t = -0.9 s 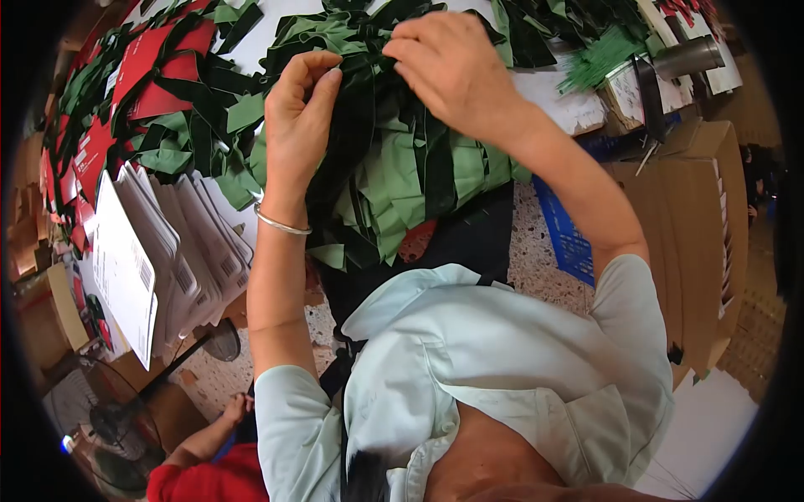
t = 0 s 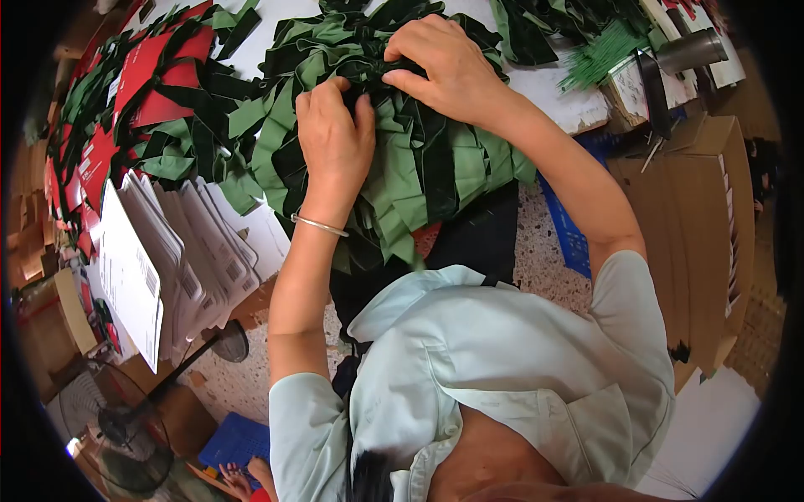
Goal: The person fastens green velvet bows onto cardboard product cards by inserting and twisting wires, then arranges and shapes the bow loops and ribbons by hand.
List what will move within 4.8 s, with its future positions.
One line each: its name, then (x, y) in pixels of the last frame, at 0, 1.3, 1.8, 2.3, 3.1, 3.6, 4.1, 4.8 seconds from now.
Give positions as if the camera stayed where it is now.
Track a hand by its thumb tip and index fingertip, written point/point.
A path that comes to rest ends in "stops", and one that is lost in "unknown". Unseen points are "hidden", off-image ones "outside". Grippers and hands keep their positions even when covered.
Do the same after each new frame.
bundle of green velvet bows: (377, 107) (384, 108) (371, 118) (384, 129) (397, 113) (352, 117) (370, 121) (368, 123)
left hand: (370, 100)/(346, 84) (365, 239)/(379, 230) (317, 310)/(310, 290) (366, 129)/(359, 113) (382, 96)/(381, 85) (323, 83)/(318, 75) (335, 96)/(332, 89) (339, 99)/(336, 92)
right hand: (392, 76)/(399, 57) (401, 101)/(384, 81) (389, 86)/(386, 75) (407, 132)/(408, 99) (448, 122)/(435, 128) (335, 70)/(335, 53) (543, 105)/(544, 96) (575, 126)/(569, 115)

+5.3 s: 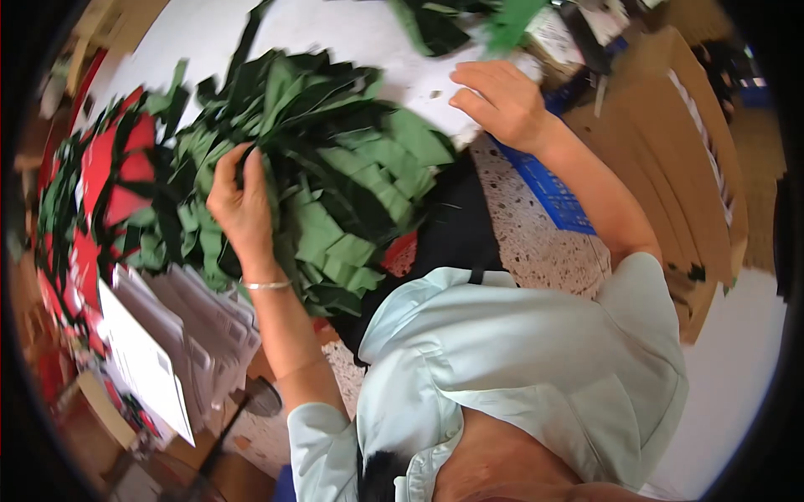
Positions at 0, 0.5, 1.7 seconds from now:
bundle of green velvet bows: (289, 163) (267, 168) (273, 173)
left hand: (254, 151)/(249, 145) (247, 161)/(240, 153) (269, 170)/(258, 155)
right hand: (459, 105)/(457, 97) (281, 130)/(261, 128) (285, 140)/(285, 136)

